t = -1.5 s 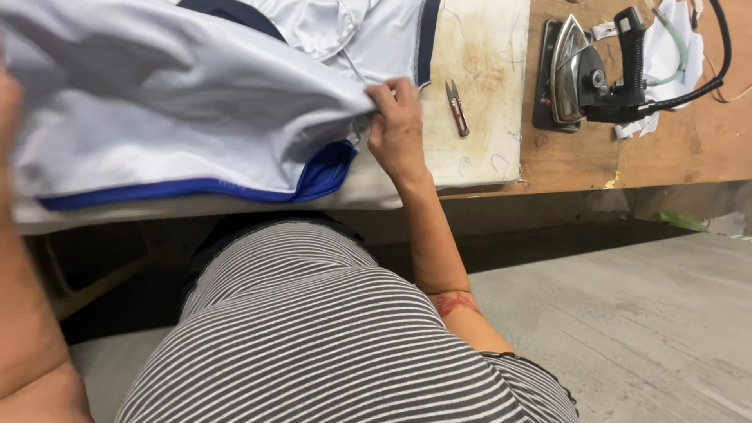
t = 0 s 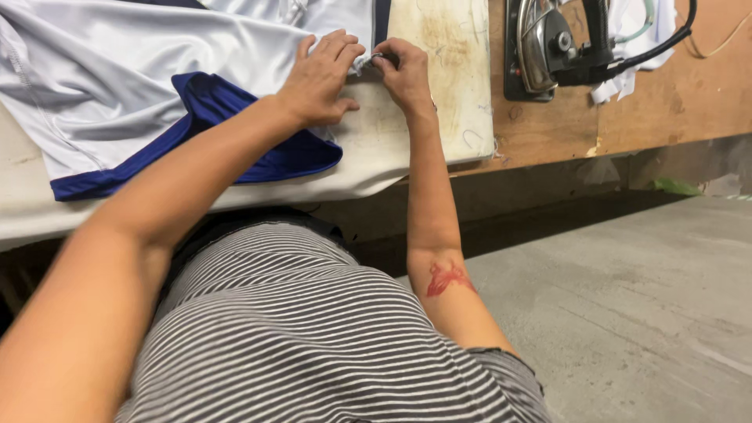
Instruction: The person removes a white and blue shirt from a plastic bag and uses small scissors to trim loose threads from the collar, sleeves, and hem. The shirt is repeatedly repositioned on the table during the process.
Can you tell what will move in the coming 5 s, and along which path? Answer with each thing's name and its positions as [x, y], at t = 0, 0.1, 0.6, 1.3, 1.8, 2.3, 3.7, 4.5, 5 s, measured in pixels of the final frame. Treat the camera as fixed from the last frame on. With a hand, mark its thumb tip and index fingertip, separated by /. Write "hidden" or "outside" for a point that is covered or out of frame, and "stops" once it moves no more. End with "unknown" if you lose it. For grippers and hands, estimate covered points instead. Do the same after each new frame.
white and blue shirt: [165, 88] [159, 85] [144, 86] [144, 88] [144, 87] [148, 90] [148, 71] [223, 19] [132, 64]
small red thread snips: hidden hidden [422, 77] [347, 83] [345, 79] [377, 88] [396, 75] stops
left hand: [356, 102]/[365, 44] [368, 74]/[365, 55] [336, 75]/[333, 80] [334, 79]/[338, 71] [337, 78]/[339, 68] [345, 92]/[351, 56] [353, 252]/[351, 214] [129, 35]/outside [31, 18]/outside
right hand: [372, 53]/[372, 46] [374, 52]/[373, 52] [419, 79]/[422, 81] [347, 96]/[348, 82] [344, 95]/[343, 81] [378, 88]/[373, 82] [192, 82]/[167, 64] outside outside

